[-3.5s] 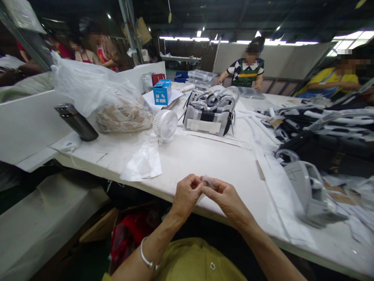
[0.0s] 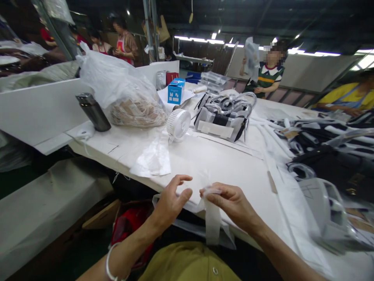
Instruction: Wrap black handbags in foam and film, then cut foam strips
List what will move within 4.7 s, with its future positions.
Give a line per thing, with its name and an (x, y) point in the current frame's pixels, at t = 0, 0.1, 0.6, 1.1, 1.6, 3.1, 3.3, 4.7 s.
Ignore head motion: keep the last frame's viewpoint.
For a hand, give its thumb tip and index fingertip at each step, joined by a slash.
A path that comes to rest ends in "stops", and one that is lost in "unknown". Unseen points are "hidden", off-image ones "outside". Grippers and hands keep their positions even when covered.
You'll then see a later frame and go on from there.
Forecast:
translucent white foam strip: (212, 212) (208, 211) (214, 204) (217, 202) (218, 189) (219, 181) (209, 176) (190, 181)
left hand: (187, 189)/(191, 182) (199, 185)/(201, 188) (208, 177)/(212, 178) (211, 177)/(210, 180) (217, 185)/(216, 182) unknown
right hand: (206, 196)/(202, 199) (202, 200)/(199, 205) (213, 187)/(209, 189) (214, 177)/(214, 166) (220, 155)/(224, 159) (294, 115)/(305, 122) (280, 126)/(290, 132) (235, 156)/(242, 158)

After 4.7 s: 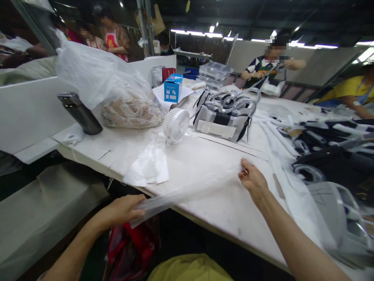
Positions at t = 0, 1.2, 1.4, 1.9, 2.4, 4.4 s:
translucent white foam strip: (190, 190) (213, 174) (219, 174) (220, 176) (222, 174) hidden
left hand: (143, 212)/(145, 209) (230, 192)/(226, 183) (225, 188)/(220, 189) (210, 188)/(209, 189) (209, 182)/(205, 184) unknown
right hand: (239, 159)/(246, 161) (239, 159)/(243, 160) (240, 157)/(244, 158) (246, 156)/(251, 156) (249, 158)/(251, 157) unknown

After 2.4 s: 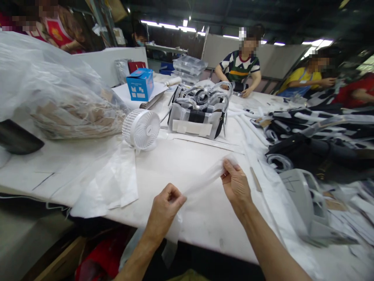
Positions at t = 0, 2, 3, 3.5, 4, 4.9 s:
translucent white foam strip: (199, 183) hidden hidden (171, 164) (167, 185) (181, 189)
yellow-handled scissors: hidden hidden hidden hidden (251, 160) (255, 171)

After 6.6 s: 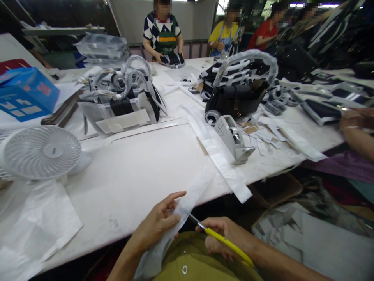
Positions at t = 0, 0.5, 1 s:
left hand: (182, 218)/(184, 193) (186, 223)/(194, 203) (186, 224)/(194, 202)
right hand: (204, 247)/(197, 239) (211, 251)/(201, 236) (213, 251)/(203, 238)

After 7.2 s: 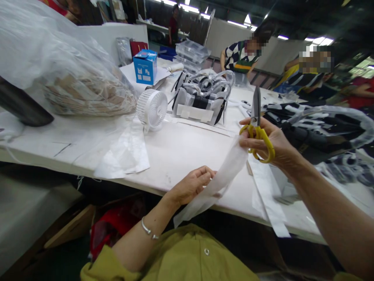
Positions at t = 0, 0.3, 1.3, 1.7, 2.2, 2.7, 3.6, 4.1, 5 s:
translucent white foam strip: (217, 182) (238, 179) (245, 176) (256, 185) (228, 180) (225, 178) (238, 172) (223, 170) (222, 170)
yellow-handled scissors: (257, 133) (263, 133) (284, 119) (299, 119) (286, 132) (275, 138) (281, 144) (245, 151) (274, 198)
left hand: (211, 173)/(212, 180) (243, 180)/(238, 174) (244, 182)/(239, 182) (271, 184)/(274, 184) (231, 185)/(230, 193) (225, 179)/(216, 190) (223, 179)/(214, 181) (223, 174)/(213, 178) (217, 173)/(211, 176)
right hand: (239, 142)/(241, 126) (246, 143)/(247, 125) (265, 131)/(268, 113) (279, 128)/(281, 112) (272, 137)/(277, 125) (263, 140)/(267, 132) (269, 144)/(271, 136) (242, 153)/(243, 146) (263, 196)/(250, 194)

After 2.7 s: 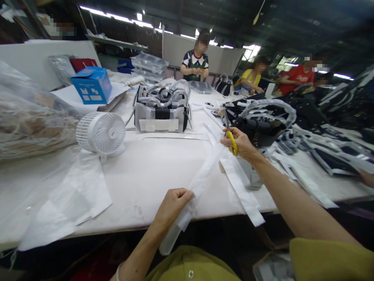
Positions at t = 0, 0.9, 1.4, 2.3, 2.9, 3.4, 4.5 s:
translucent white foam strip: (196, 190) (208, 178) (197, 178) (196, 179) (203, 193) stops
yellow-handled scissors: (230, 137) (237, 140) (214, 152) (243, 193) (231, 201) (230, 200) (223, 197)
left hand: (195, 192)/(190, 205) (195, 190)/(188, 195) (196, 184)/(189, 190) (192, 184)/(186, 189) (206, 191)/(203, 200) (206, 193)/(205, 198) (202, 196)/(200, 202)
right hand: (221, 141)/(224, 132) (227, 143)/(229, 135) (212, 154)/(212, 147) (233, 195)/(225, 195) (221, 201)/(219, 210) (222, 204)/(217, 208) (214, 200)/(210, 207)

